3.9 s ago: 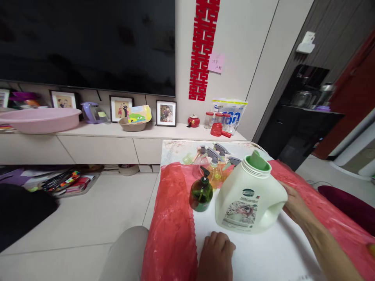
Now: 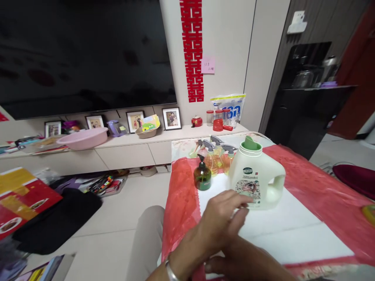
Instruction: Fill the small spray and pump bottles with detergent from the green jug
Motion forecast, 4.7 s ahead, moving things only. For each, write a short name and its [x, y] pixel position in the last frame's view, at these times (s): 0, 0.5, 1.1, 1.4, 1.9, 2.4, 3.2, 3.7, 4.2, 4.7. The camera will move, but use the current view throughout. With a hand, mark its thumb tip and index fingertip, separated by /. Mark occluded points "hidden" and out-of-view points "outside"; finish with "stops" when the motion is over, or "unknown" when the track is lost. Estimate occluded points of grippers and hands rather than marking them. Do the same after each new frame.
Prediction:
left hand: [244, 208]/[254, 203] [184, 196]/[200, 215] [201, 195]/[215, 228] [201, 194]/[217, 227] [199, 195]/[216, 227] [202, 196]/[216, 230] [202, 197]/[215, 230] [202, 196]/[215, 230] [202, 196]/[213, 228] [203, 178]/[190, 164]
right hand: [213, 260]/[205, 248] [269, 220]/[255, 228] [236, 199]/[234, 227] [233, 198]/[231, 225] [231, 199]/[231, 228] [231, 202]/[232, 231] [229, 201]/[231, 231] [226, 201]/[229, 230] [224, 203]/[227, 229] [224, 197]/[220, 210]

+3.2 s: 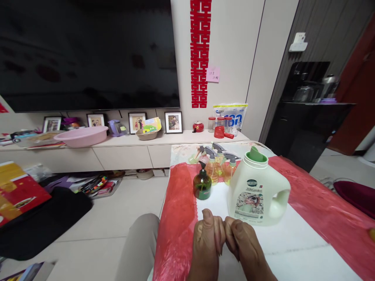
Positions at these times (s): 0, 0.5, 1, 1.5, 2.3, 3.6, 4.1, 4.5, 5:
round dark green bottle: [203, 187] [203, 187] [203, 187] [202, 187] hidden [222, 229] [223, 229] [225, 230] [221, 229]
dark green pump head with white tube: [203, 169] [203, 169] [203, 169] [202, 169] hidden [226, 211] [239, 205] [284, 221] [223, 195]
left hand: [204, 209]/[217, 249] [204, 208]/[216, 248] [203, 208]/[214, 245] [204, 187]/[190, 171] unknown
right hand: [234, 216]/[234, 250] [229, 216]/[231, 249] [227, 217]/[228, 247] [227, 211]/[221, 224] [224, 213]/[226, 200] [222, 222]/[220, 192] [238, 213]/[241, 188] [274, 226]/[280, 214] [268, 216]/[270, 194]

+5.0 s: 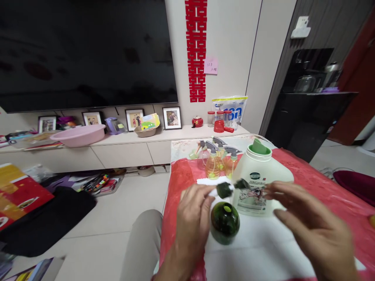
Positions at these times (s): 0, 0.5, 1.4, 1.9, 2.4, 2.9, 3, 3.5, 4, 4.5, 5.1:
pale green detergent jug: [261, 180] [261, 180] [257, 184] [263, 191] [300, 211] [301, 220] [298, 220] [294, 218] [285, 215] [277, 212] [278, 211]
round dark green bottle: [224, 222] [224, 222] [229, 219] [229, 218] [227, 214] stops
dark green pump head with white tube: [226, 190] [217, 191] [218, 197] stops
left hand: [209, 196]/[217, 191] [210, 193]/[212, 192] [241, 245]/[220, 198] [241, 244]/[222, 199] [239, 237]/[219, 197] [239, 237]/[220, 197] stops

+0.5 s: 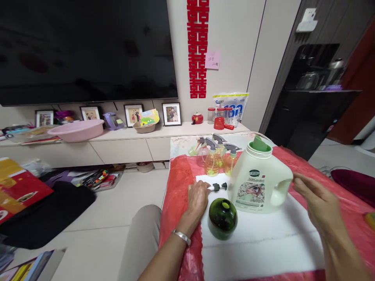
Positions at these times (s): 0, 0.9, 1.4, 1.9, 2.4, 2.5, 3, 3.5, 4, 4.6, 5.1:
pale green detergent jug: [260, 178] [257, 181] [263, 188] [300, 209] [301, 218] [298, 218] [294, 216] [284, 213] [276, 210] [278, 208] [279, 208]
round dark green bottle: [223, 219] [227, 215] [228, 214] [225, 210] stops
left hand: [208, 190]/[210, 188] [238, 241]/[219, 195] [238, 239]/[220, 195] [236, 232]/[218, 194] stops

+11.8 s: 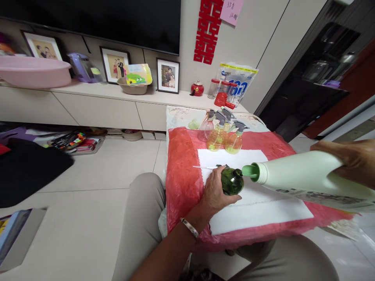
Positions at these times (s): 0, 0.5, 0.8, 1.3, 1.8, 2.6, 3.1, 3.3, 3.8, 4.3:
pale green detergent jug: hidden hidden hidden [305, 178] [314, 154] [280, 154] [286, 154] stops
round dark green bottle: [232, 181] [232, 181] [232, 181] [230, 180] [226, 178] stops
left hand: [239, 199]/[226, 168] [239, 199]/[226, 167] [239, 199]/[227, 167] [238, 196]/[224, 166] [235, 192]/[218, 164] [234, 187]/[216, 164] [217, 170]/[217, 166] [214, 167]/[215, 167] [207, 171]/[211, 164] [199, 169]/[200, 174]

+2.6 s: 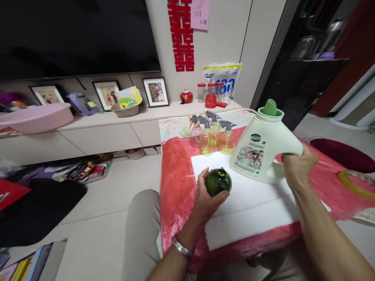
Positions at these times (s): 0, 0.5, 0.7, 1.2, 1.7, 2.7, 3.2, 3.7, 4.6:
pale green detergent jug: [264, 148] [271, 148] stops
round dark green bottle: [218, 183] [218, 185] [218, 185] [218, 185] [218, 185] [218, 185] [219, 185] [228, 189] [232, 191]
dark green pump head with white tube: [195, 176] [195, 176] [195, 176] [195, 176] [206, 177] [269, 181] [313, 166] [289, 170] [254, 176]
left hand: [228, 193]/[208, 170] [206, 177]/[209, 172] [203, 175]/[207, 173] [199, 179]/[202, 171] [193, 178]/[196, 182] [224, 186]/[232, 186] [224, 181]/[217, 165] [235, 184]/[234, 175] [241, 189]/[241, 178]
right hand: [284, 152]/[284, 149] [276, 156]/[278, 154] [276, 157]/[278, 151] [307, 160]/[315, 145] [319, 158]/[327, 144] [269, 183]/[267, 167] [317, 163]/[329, 147] unknown

